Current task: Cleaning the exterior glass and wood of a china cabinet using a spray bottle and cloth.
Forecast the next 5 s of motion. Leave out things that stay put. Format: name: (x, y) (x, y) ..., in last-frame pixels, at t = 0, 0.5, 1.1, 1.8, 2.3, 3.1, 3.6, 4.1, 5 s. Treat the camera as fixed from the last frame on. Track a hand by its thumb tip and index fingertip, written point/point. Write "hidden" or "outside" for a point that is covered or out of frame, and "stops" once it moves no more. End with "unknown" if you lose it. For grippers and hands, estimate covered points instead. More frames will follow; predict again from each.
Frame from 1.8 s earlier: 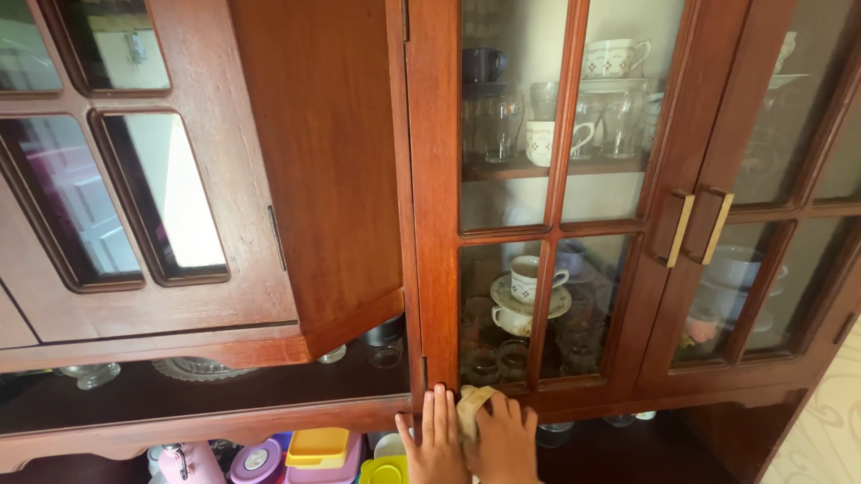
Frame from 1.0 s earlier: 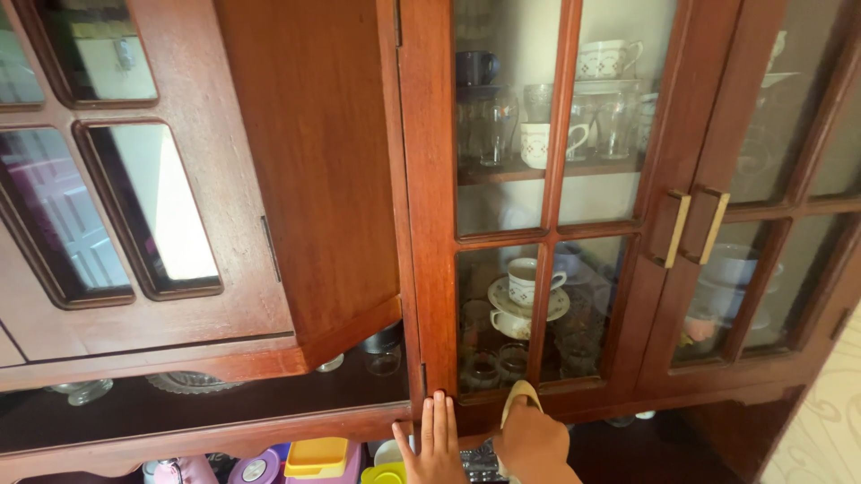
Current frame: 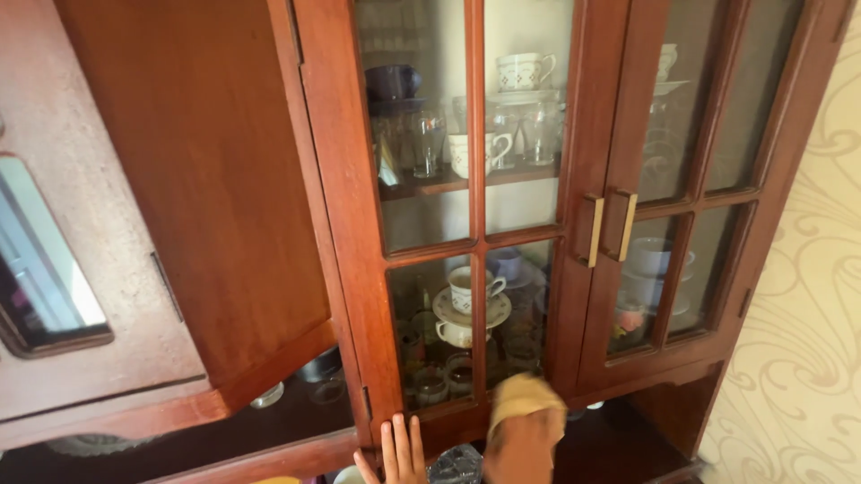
beige cleaning cloth: (526, 399) (518, 398) (563, 289) (432, 119) (430, 60) (461, 53) (420, 138) (422, 146) (441, 189)
left hand: (415, 442)/(416, 420) (445, 439)/(448, 398) (435, 245)/(414, 195) (386, 154)/(361, 93) (375, 114)/(353, 45) (377, 128)/(357, 60) (378, 128)/(356, 59) (378, 129)/(358, 60) (378, 119)/(355, 48)
right hand: (509, 431)/(525, 378) (513, 479)/(533, 431) (536, 303)/(552, 282) (409, 166)/(413, 142) (399, 96)/(411, 59) (442, 105)/(424, 54) (426, 174)/(411, 108) (425, 199)/(408, 145) (463, 218)/(424, 189)

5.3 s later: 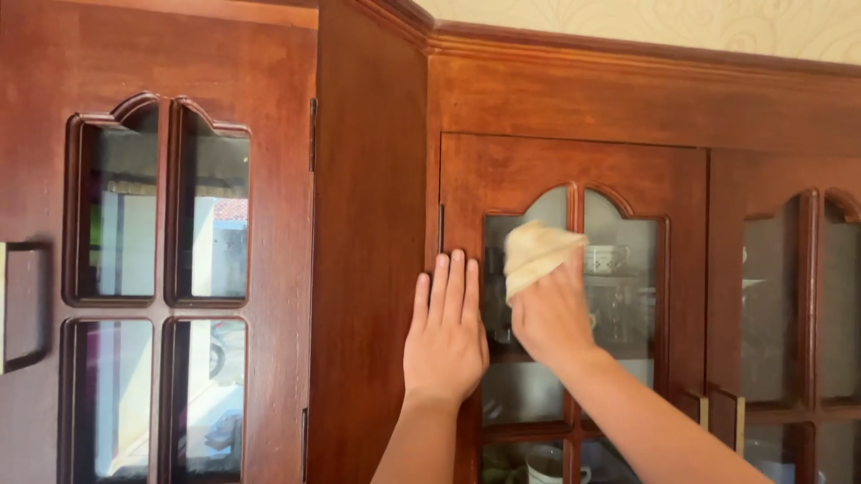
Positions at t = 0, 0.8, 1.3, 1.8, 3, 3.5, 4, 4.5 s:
beige cleaning cloth: (538, 255) (583, 101) (451, 134) (634, 94) (678, 170) (667, 297) (560, 199) (353, 141)
left hand: (473, 313)/(466, 259) (470, 324)/(465, 269) (475, 317)/(467, 257) (466, 186)/(447, 133) (457, 193)/(440, 140) (471, 239)/(445, 188) (469, 281)/(449, 228) (470, 296)/(448, 260)
right hand: (518, 292)/(512, 254) (560, 119)/(573, 91) (440, 174)/(436, 133) (589, 129)/(598, 141) (647, 202)/(642, 184) (636, 322)/(648, 289) (521, 234)/(531, 203) (339, 191)/(344, 142)

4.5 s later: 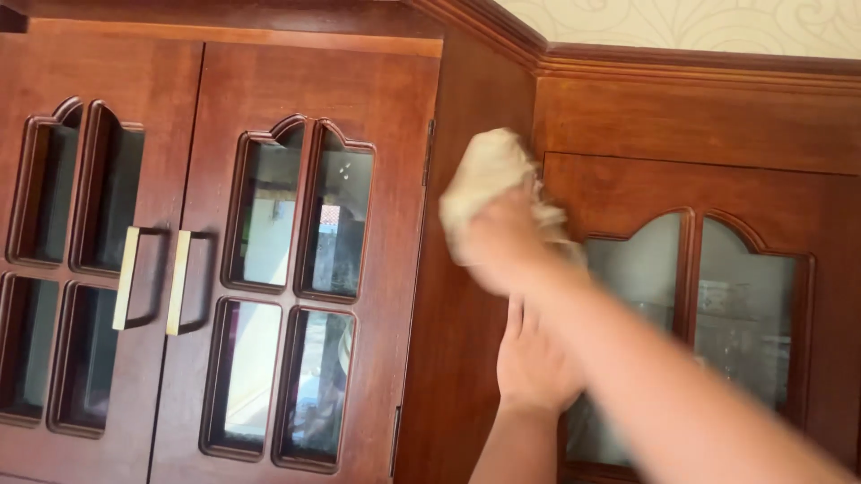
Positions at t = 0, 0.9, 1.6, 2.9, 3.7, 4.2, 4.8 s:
beige cleaning cloth: (487, 176) (643, 97) (742, 95) outside outside outside outside
left hand: (583, 333)/(561, 293) (579, 343)/(570, 286) (576, 348)/(567, 290) outside/(581, 483) outside outside outside
right hand: (469, 220)/(478, 176) (580, 141)/(597, 144) (698, 124)/(708, 118) outside outside outside outside

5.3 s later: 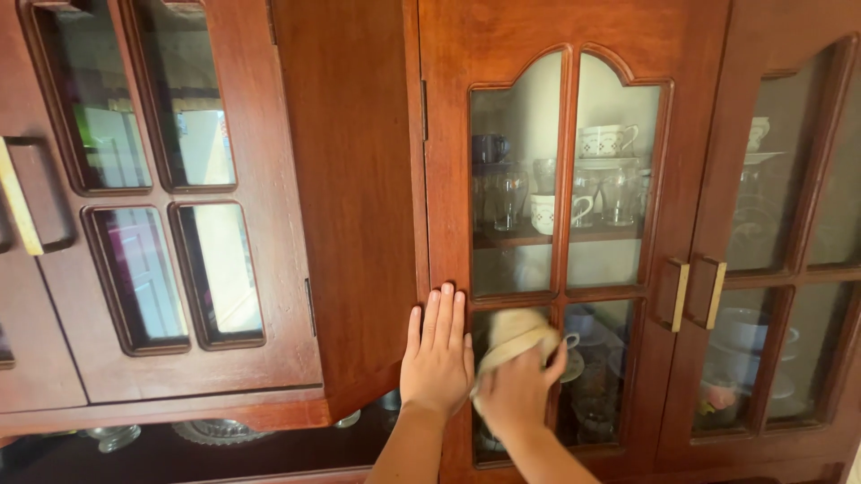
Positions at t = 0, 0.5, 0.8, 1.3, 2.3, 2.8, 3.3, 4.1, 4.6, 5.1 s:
beige cleaning cloth: (517, 337) (504, 452) (491, 480) (513, 479) (579, 431) (585, 410) (588, 420) (594, 448) (566, 403) (568, 352)
left hand: (469, 338)/(455, 293) (467, 338)/(453, 292) (467, 339)/(452, 294) (489, 396)/(469, 352) (490, 409)/(480, 365) (492, 404)/(481, 361) (492, 405)/(481, 361) (488, 407)/(478, 362) (484, 399)/(475, 355) (484, 398)/(477, 356)
right hand: (490, 373)/(508, 349) outside/(494, 457) outside/(485, 448) outside/(506, 477) (543, 446)/(557, 424) (553, 416)/(581, 385) (556, 430)/(563, 411) (564, 459)/(576, 443) (539, 424)/(554, 393) (536, 385)/(545, 360)

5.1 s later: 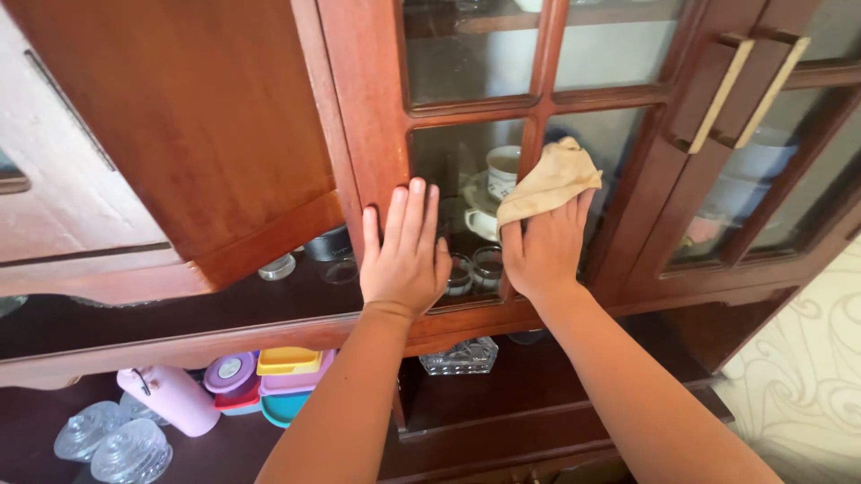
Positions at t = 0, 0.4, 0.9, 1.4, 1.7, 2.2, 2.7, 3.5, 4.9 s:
beige cleaning cloth: (552, 180) (548, 305) (575, 309) (533, 304) (541, 299) (567, 295) (550, 307) (532, 323) (480, 333)
left hand: (441, 241)/(431, 190) (442, 239)/(432, 188) (442, 240)/(433, 187) (444, 239)/(436, 185) (446, 239)/(436, 186) (442, 240)/(432, 186) (439, 238)/(432, 186) (441, 238)/(434, 185) (440, 377)/(420, 318)
right hand: (506, 222)/(520, 191) (535, 330)/(535, 300) (550, 332)/(558, 300) (516, 328)/(532, 302) (533, 330)/(545, 309) (556, 319)/(574, 288) (533, 334)/(544, 296) (542, 359)/(538, 324) (484, 380)/(493, 358)

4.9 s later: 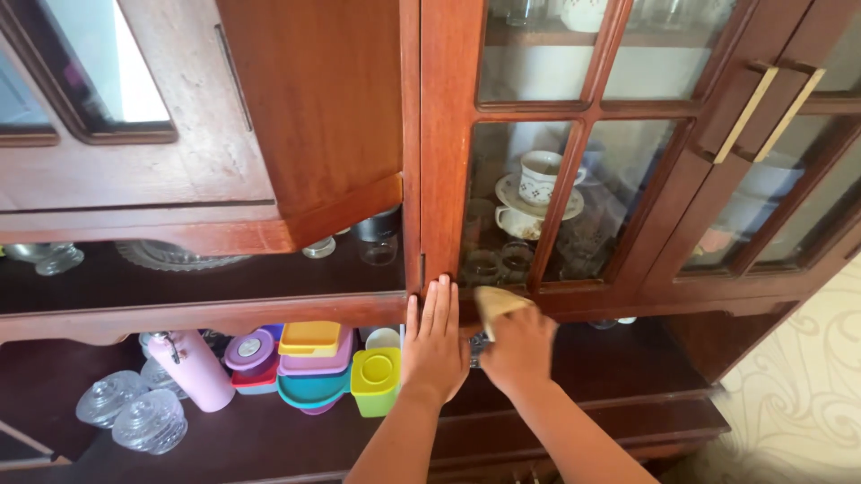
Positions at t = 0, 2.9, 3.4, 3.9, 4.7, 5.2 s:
beige cleaning cloth: (498, 305) hidden hidden hidden outside outside

